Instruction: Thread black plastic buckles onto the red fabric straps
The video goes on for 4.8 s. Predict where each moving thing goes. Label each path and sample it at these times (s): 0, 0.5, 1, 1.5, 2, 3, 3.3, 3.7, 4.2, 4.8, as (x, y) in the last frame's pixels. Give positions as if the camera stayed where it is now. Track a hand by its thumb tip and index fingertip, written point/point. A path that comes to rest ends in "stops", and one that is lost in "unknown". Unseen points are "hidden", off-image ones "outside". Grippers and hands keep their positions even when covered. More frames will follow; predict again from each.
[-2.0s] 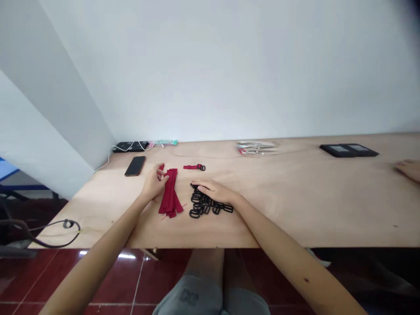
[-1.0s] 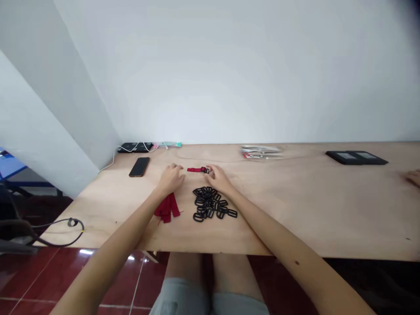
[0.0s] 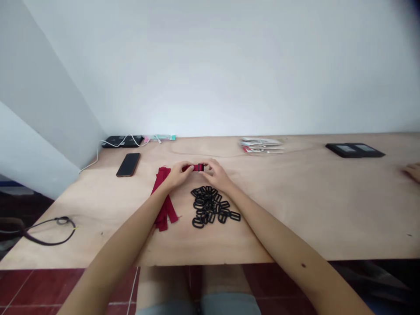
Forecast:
red fabric strap: (196, 167) (198, 168) (200, 170) (201, 171) (201, 169) (208, 168) (208, 170) (207, 170) (194, 161) (194, 159)
black plastic buckle: (200, 167) (195, 168) (196, 171) (197, 171) (198, 170) (198, 169) (197, 168) (202, 168) (210, 161) (206, 191)
black plastic buckle: (205, 166) (204, 167) hidden hidden hidden (192, 169) (192, 167) (192, 167) (183, 159) (181, 159)
left hand: (195, 166)/(197, 167) (196, 169)/(196, 168) (196, 170)/(196, 167) (198, 173)/(197, 165) (201, 176)/(198, 167) (199, 173)/(196, 166) (198, 170)/(196, 163) (197, 170)/(196, 164) (185, 159)/(183, 153) (181, 158)/(181, 154)
right hand: (199, 171)/(198, 164) (197, 173)/(197, 165) (197, 174)/(195, 167) (197, 175)/(196, 168) (199, 174)/(200, 166) (207, 165)/(206, 163) (199, 174)/(199, 165) (198, 174)/(201, 167) (206, 166)/(210, 160) (201, 201)/(196, 192)

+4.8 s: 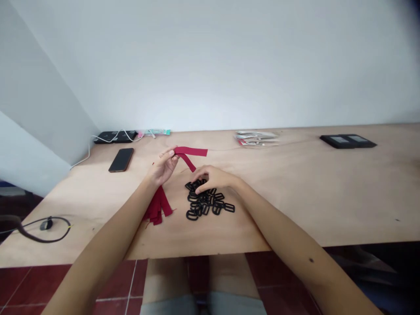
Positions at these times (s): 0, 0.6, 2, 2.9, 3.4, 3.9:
red fabric strap: (187, 151) (206, 169) (216, 172) (157, 181) (166, 183) (169, 190)
black plastic buckle: (174, 152) (191, 167) (195, 179) hidden hidden hidden
left hand: (174, 151)/(174, 148) (192, 173)/(193, 162) (202, 180)/(204, 176) (157, 172)/(152, 173) (173, 185)/(172, 176) (157, 148)/(163, 153)
right hand: (195, 194)/(190, 185) (197, 170)/(195, 174) (205, 160)/(204, 169) (197, 162)/(196, 172) (204, 160)/(203, 171) (219, 149)/(207, 162)

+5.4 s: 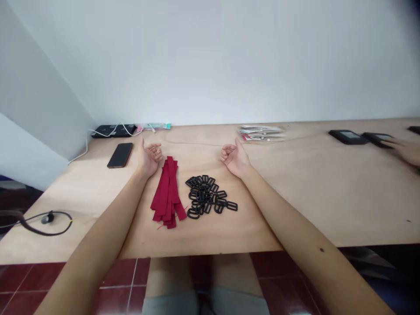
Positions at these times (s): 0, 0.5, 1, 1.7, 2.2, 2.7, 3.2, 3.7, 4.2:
red fabric strap: (169, 186) (169, 186) (169, 182) (187, 158) (188, 162) (197, 165) (199, 163) (194, 164) (195, 170)
black plastic buckle: hidden hidden hidden (198, 176) (206, 160) (204, 164) (196, 165) stops
left hand: (139, 133)/(157, 145) (150, 135)/(156, 148) (176, 161)/(173, 162) (183, 161)/(188, 156) (185, 163)/(191, 165) (194, 166)/(195, 170) (194, 164)/(195, 169) (199, 169)/(199, 161) (200, 172)/(198, 164)
right hand: (236, 135)/(229, 147) (235, 134)/(228, 148) (201, 169)/(200, 168) (195, 176)/(192, 175) (207, 159)/(203, 154) (205, 163)/(200, 158) (200, 164)/(202, 166) (200, 164)/(204, 172) (202, 166)/(207, 172)

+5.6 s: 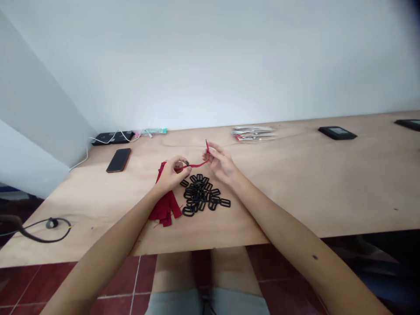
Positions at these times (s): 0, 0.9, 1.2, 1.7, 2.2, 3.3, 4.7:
red fabric strap: (200, 164) (195, 166) (192, 168) (192, 165) (188, 166) (186, 161) (189, 159)
black plastic buckle: (187, 164) (189, 164) (187, 169) (190, 165) (193, 163) (179, 154) (173, 164)
right hand: (209, 150)/(209, 144) (199, 163)/(196, 161) (196, 165)/(193, 164) (197, 161)/(202, 158) (198, 159)/(195, 159) (193, 167)/(187, 157) (197, 158)/(195, 159)

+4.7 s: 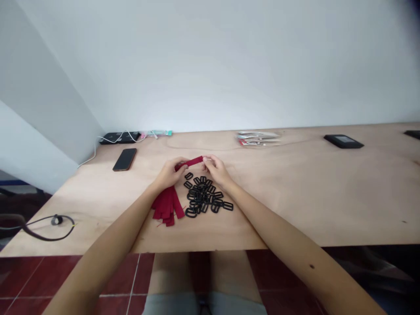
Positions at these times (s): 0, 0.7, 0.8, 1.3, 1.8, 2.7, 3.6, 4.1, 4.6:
red fabric strap: (193, 161) (186, 160) (186, 161) (190, 168) stops
black plastic buckle: (189, 176) (194, 172) (199, 167) (202, 165) (201, 170) (199, 170) stops
left hand: (189, 167)/(192, 163) (185, 160)/(183, 162) (186, 161)/(184, 162) (187, 167)/(187, 170) (189, 171)/(189, 173) (191, 170)/(190, 173) (191, 169)/(190, 173) (194, 171)/(189, 178) (195, 170)/(194, 174)
right hand: (201, 160)/(199, 161) (195, 170)/(194, 169) (198, 166)/(197, 163) (202, 163)/(202, 159) (199, 167)/(200, 162) (200, 168)/(199, 162) (198, 170)/(197, 163) (197, 172)/(197, 163) (197, 168)/(198, 168)

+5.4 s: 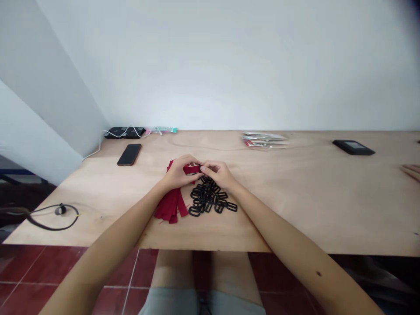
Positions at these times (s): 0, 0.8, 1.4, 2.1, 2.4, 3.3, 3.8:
red fabric strap: (192, 169) (205, 158) (192, 157) (208, 166) (209, 170) (206, 167) (204, 169)
black plastic buckle: hidden (190, 161) (185, 155) (192, 161) (191, 166) (193, 167) (198, 168)
black plastic buckle: (200, 168) (209, 163) (202, 170) (197, 167) (195, 166) (198, 169) hidden
left hand: (202, 173)/(202, 166) (195, 166)/(193, 160) (187, 153)/(185, 149) (196, 168)/(194, 158) (198, 172)/(198, 163) (200, 175)/(199, 165) (203, 175)/(202, 164)
right hand: (200, 168)/(202, 176) (223, 152)/(223, 157) (203, 166)/(197, 170) (209, 163)/(208, 167) (212, 164)/(212, 166) (208, 163)/(207, 164) (204, 166)/(203, 167)

